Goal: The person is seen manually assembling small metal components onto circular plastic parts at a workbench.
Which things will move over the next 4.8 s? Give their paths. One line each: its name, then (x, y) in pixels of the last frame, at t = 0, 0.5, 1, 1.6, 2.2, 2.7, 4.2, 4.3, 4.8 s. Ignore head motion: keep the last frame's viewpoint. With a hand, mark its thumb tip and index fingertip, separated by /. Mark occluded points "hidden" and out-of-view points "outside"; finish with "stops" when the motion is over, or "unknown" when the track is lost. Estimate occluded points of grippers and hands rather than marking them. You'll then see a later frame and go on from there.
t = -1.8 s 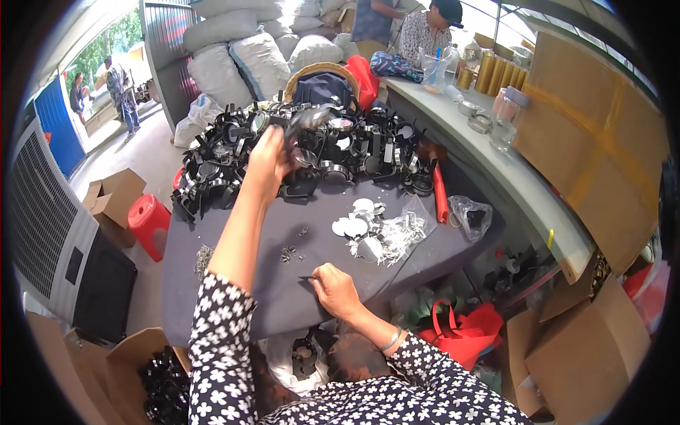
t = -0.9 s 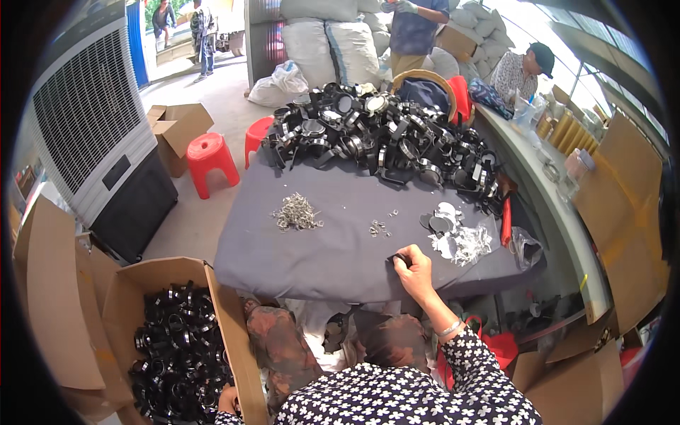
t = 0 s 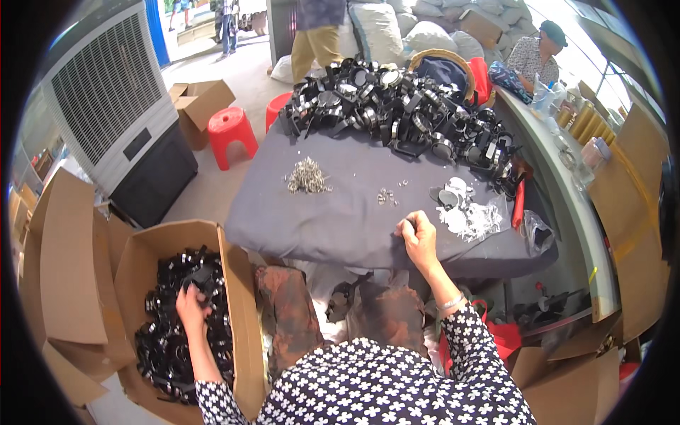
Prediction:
black plastic ring with handle and metal band: (199, 280) (350, 241) (382, 232) (361, 210) (365, 213) (366, 210) stops
dark round plastic disc: (407, 226) (354, 244) hidden hidden hidden hidden hidden hidden hidden
glossy round lid disc: hidden hidden hidden hidden hidden (396, 228) (365, 201) stops
left hand: (196, 287)/(201, 287) (347, 242)/(349, 250) (341, 224)/(350, 213) (364, 225)/(358, 203) (371, 227)/(363, 204) (367, 224)/(357, 202) (363, 226)/(352, 200) (364, 226)/(354, 202) (359, 219)/(362, 206)
right hand: (406, 222)/(405, 221) (365, 247)/(360, 243) (388, 254)/(394, 245) (403, 199)/(404, 188) (447, 185)/(453, 186) (400, 232)/(405, 230) (370, 217)/(372, 212) stops

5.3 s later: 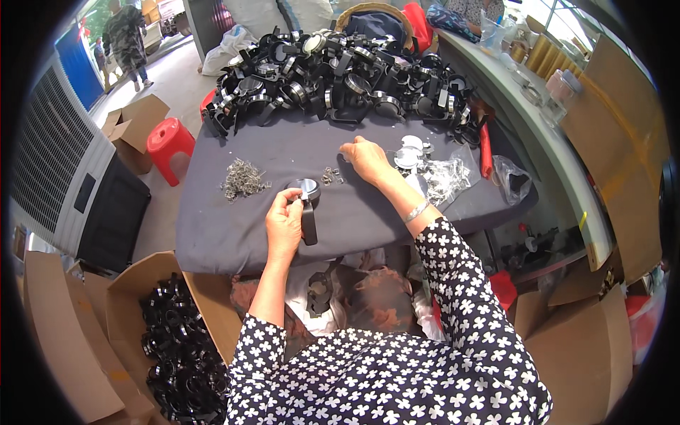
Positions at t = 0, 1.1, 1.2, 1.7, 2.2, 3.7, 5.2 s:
right hand: (350, 154)/(348, 151) (360, 164)/(358, 160) (359, 158)/(359, 154) outside/(313, 415) (350, 176)/(333, 167) (311, 196)/(314, 192) (394, 168)/(395, 166)

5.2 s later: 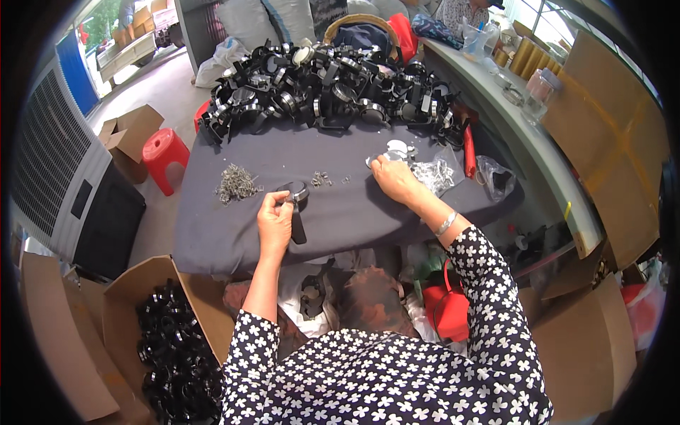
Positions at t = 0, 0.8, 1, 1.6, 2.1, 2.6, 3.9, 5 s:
black plastic ring with handle and metal band: (295, 194) (295, 195) (297, 193) (294, 194) (294, 194) (294, 196) (298, 199) (283, 212)
glossy round lid disc: (295, 188) (295, 189) (297, 188) (294, 188) (294, 188) (293, 188) (297, 192) (284, 206)
left hand: (290, 203)/(289, 196) (289, 203)/(288, 195) (291, 203)/(290, 195) (288, 200)/(287, 194) (288, 200)/(287, 193) (289, 201)/(288, 194) (284, 204)/(282, 203) (281, 217)/(278, 215)
right hand: (380, 171)/(381, 170) (377, 177)/(377, 175) (381, 178)/(381, 174) (371, 179)/(371, 175) (309, 197)/(306, 194) (300, 197)/(296, 190) (345, 195)/(343, 195) (289, 211)/(286, 202)

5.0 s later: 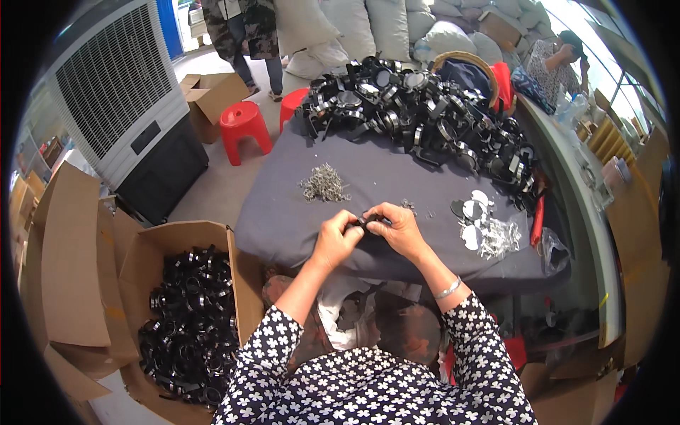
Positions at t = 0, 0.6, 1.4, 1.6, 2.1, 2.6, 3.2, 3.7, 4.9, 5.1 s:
left hand: (360, 228)/(357, 225) (363, 226)/(357, 219) (361, 174)/(362, 172) (281, 248)/(282, 250) (265, 258)/(271, 261) (265, 245)/(272, 249) (267, 255)/(272, 259) (279, 248)/(281, 251) (225, 352)/(221, 350) (221, 348)/(217, 346)
right hand: (372, 226)/(372, 216) (381, 220)/(383, 216) (416, 239)/(422, 236) (411, 238)/(417, 236) (398, 293)/(394, 286) (440, 298)/(434, 297) (436, 279)/(434, 281) (405, 276)/(404, 270) (422, 287)/(419, 280) (431, 292)/(427, 286)

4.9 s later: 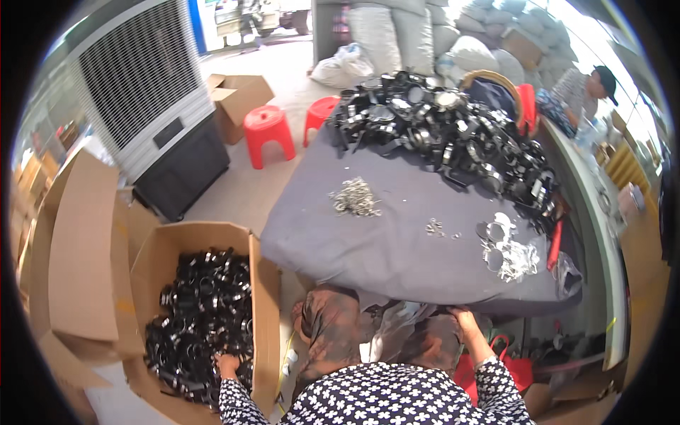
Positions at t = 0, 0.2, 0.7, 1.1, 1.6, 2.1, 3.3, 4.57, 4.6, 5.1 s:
black plastic ring with handle and metal band: hidden hidden (187, 315) (366, 268) (425, 270) (401, 240) (402, 234) (406, 235) stops
left hand: (228, 361)/(224, 358) (224, 357)/(220, 354) (191, 314)/(189, 305) (352, 261)/(359, 252) (397, 258)/(407, 243) (402, 256)/(398, 237) (402, 248)/(392, 224) (411, 257)/(397, 225) (411, 257)/(398, 226) (407, 250)/(410, 237)
right hand: (446, 310)/(443, 303) (455, 316)/(451, 310) (471, 326)/(474, 321) (484, 310)/(486, 304) (436, 302)/(435, 307) (395, 275)/(400, 273) (486, 272)/(490, 269) (419, 246)/(422, 243) stops

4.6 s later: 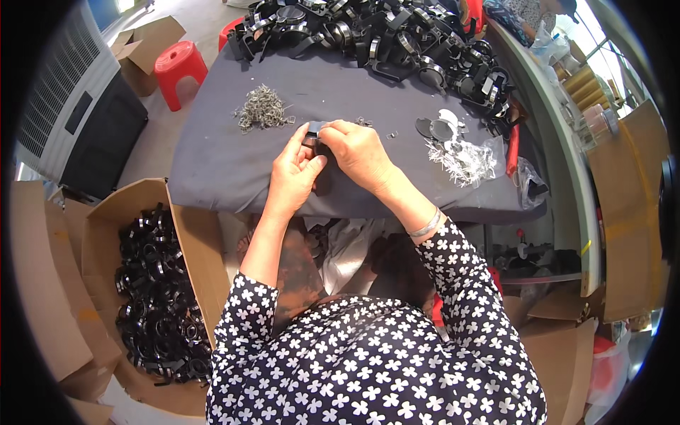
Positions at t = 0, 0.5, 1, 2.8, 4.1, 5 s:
black plastic ring with handle and metal band: (316, 134) (315, 133) (319, 138) (316, 137) (329, 137) (328, 136)
glossy round lid disc: (317, 126) (316, 127) (320, 131) (318, 130) (331, 130) (329, 129)
left hand: (324, 157)/(307, 126) (318, 151)/(320, 136) (312, 148)/(316, 137) (307, 149)/(309, 137) (320, 144)/(321, 135) (320, 147)/(320, 139)
right hand: (331, 146)/(332, 141) (327, 148)/(328, 142) (373, 110)/(372, 112) (327, 148)/(330, 144) (376, 146)/(373, 141) (335, 144)/(336, 145)

